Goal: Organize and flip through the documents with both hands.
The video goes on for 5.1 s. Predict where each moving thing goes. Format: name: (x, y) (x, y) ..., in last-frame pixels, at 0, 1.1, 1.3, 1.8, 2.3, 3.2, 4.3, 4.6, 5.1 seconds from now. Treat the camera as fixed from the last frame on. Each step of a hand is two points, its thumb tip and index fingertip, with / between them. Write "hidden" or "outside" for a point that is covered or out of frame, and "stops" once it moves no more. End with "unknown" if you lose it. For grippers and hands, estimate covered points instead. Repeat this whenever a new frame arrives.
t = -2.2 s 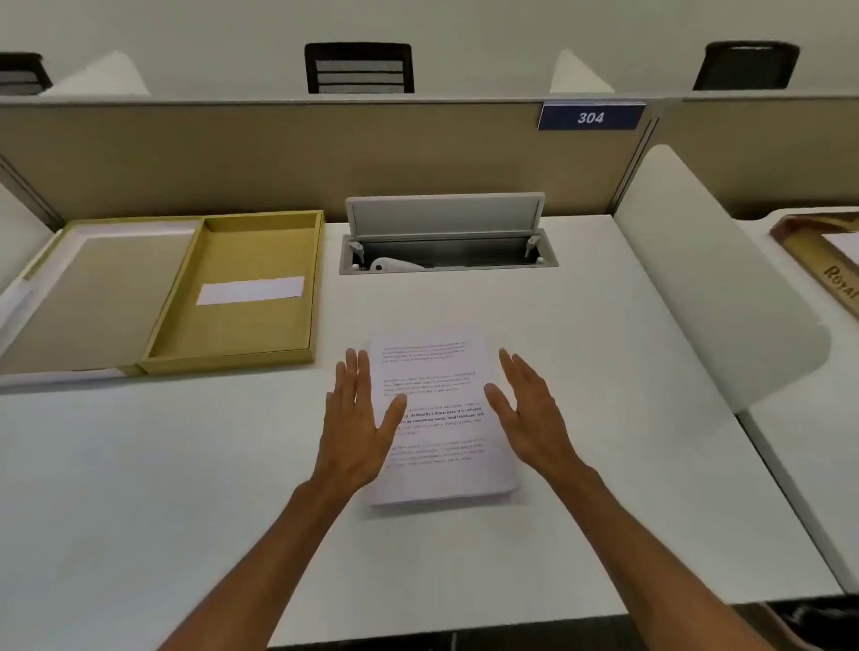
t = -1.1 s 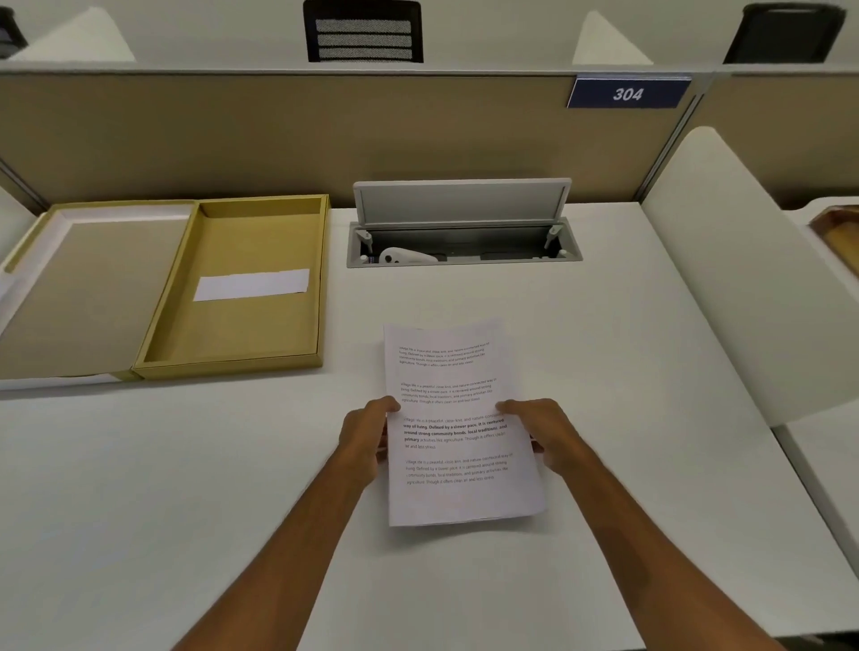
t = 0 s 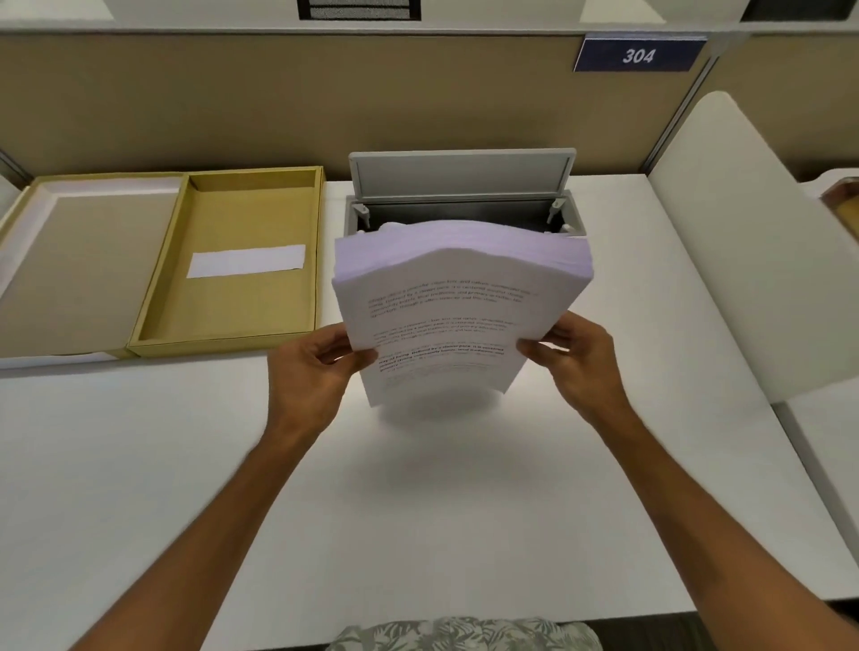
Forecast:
stack of printed white documents: (450, 319) (442, 339) (442, 338) (444, 339) (447, 338) (444, 337) (449, 349) stops
left hand: (374, 354)/(369, 320) (370, 369)/(361, 339) (398, 355)/(357, 301) (365, 292)/(357, 278) (341, 267)/(357, 290) (397, 321)/(365, 292) (374, 364)/(367, 329) (373, 363)/(365, 330) (375, 374)/(367, 343)
right hand: (520, 348)/(520, 308) (511, 359)/(511, 322) (486, 351)/(515, 301) (528, 288)/(529, 275) (543, 264)/(524, 272) (497, 326)/(523, 290) (524, 349)/(531, 314) (526, 354)/(534, 319) (522, 362)/(530, 328)

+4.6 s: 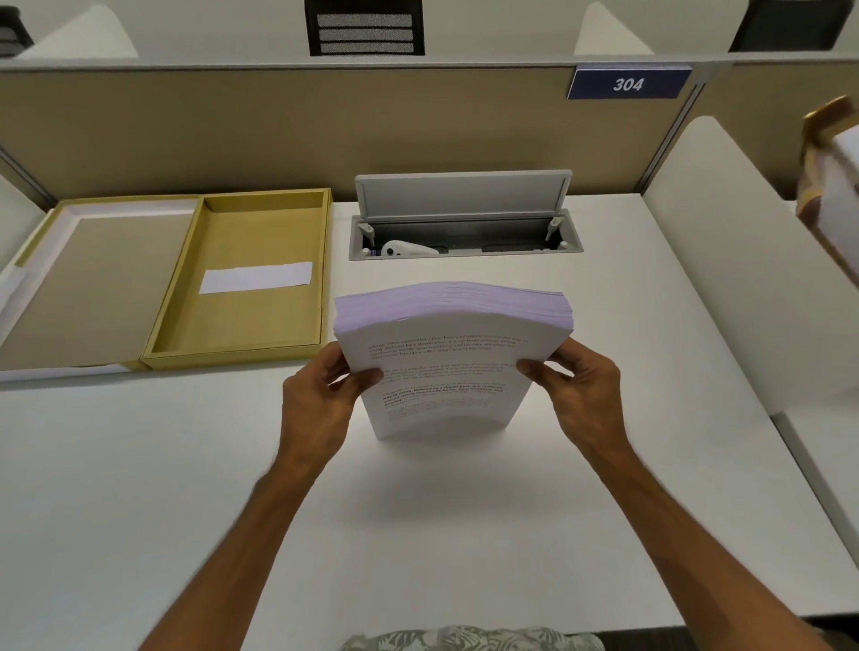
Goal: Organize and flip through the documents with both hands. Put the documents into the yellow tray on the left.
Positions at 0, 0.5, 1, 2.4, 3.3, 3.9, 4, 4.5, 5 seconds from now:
stack of printed white documents: (448, 360) (448, 362) (441, 364) (237, 269) (253, 268) (245, 265) stops
left hand: (375, 372)/(368, 340) (377, 382)/(370, 352) (372, 378)/(365, 358) (178, 252)/(177, 256) (208, 255)/(199, 251) (218, 243)/(210, 248) (221, 242)/(210, 250) (213, 237)/(206, 244) (224, 272)/(209, 251)
right hand: (521, 363)/(529, 329) (518, 371)/(525, 338) (511, 365)/(509, 347) (291, 252)/(289, 253) (292, 245)/(301, 250) (270, 238)/(273, 245) (274, 239)/(277, 246) (272, 235)/(277, 242) (264, 234)/(290, 226)

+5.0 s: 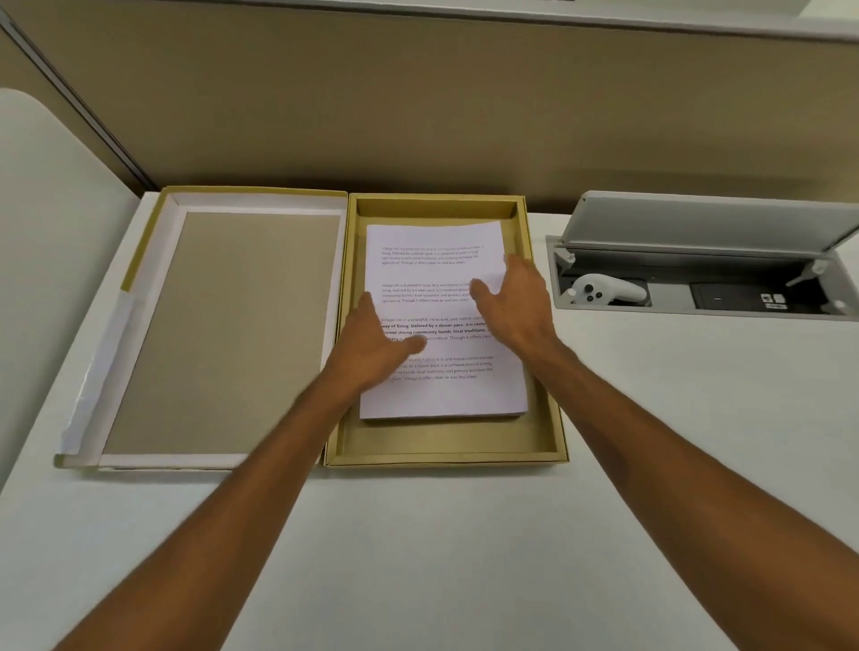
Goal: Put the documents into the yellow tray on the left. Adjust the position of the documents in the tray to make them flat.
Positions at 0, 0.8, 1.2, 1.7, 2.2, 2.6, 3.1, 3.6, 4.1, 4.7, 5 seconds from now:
left hand: (428, 339)/(393, 297) (417, 404)/(367, 309) (446, 388)/(372, 300) (423, 334)/(370, 291) (400, 351)/(381, 307) (400, 356)/(376, 298) (443, 431)/(389, 314) (430, 411)/(377, 314) (437, 375)/(371, 308) (422, 361)/(357, 317) (344, 371)/(327, 348)
right hand: (472, 279)/(497, 263) (427, 230)/(446, 234) (458, 240)/(478, 222) (478, 311)/(499, 299) (476, 307)/(498, 296) (471, 305)/(495, 297) (439, 226)/(454, 211) (412, 236)/(443, 237) (483, 336)/(505, 321) (486, 344)/(504, 339) (485, 386)/(514, 347)

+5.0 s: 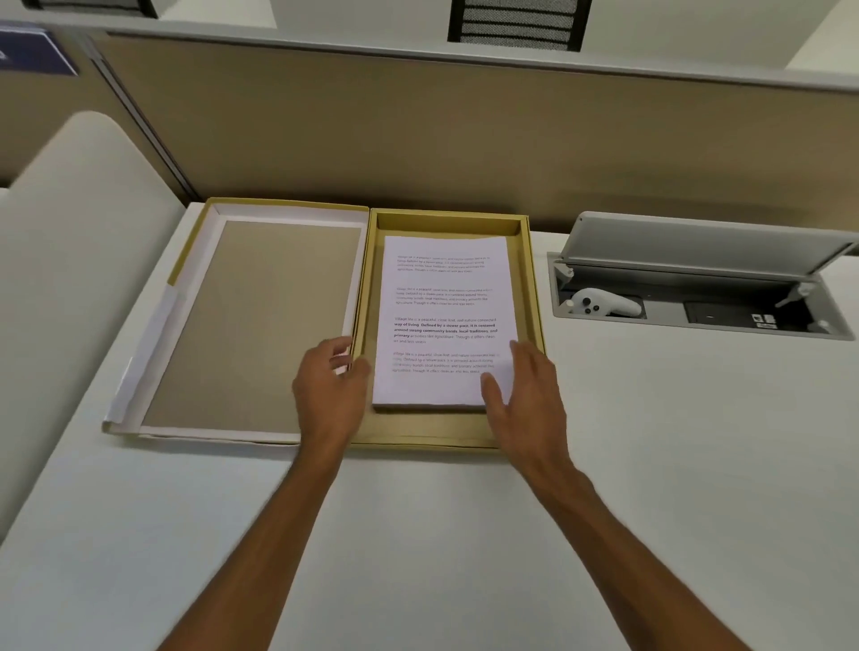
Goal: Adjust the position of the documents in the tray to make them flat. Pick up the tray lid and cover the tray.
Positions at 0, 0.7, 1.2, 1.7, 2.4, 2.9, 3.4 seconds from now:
yellow and white cardboard lid: (258, 322) (248, 320) (268, 263) (422, 291) (450, 318) stops
left hand: (360, 357)/(346, 337) (296, 436)/(270, 438) (327, 448)/(270, 426) (366, 459)/(344, 412) (379, 466)/(377, 435) (379, 469)/(378, 441) (407, 386)/(374, 347)
right hand: (486, 375)/(513, 343) (405, 490)/(427, 438) (404, 488)/(424, 433) (413, 484)/(441, 422) (555, 427)/(556, 432) (548, 439)/(536, 450) (519, 377)/(541, 346)

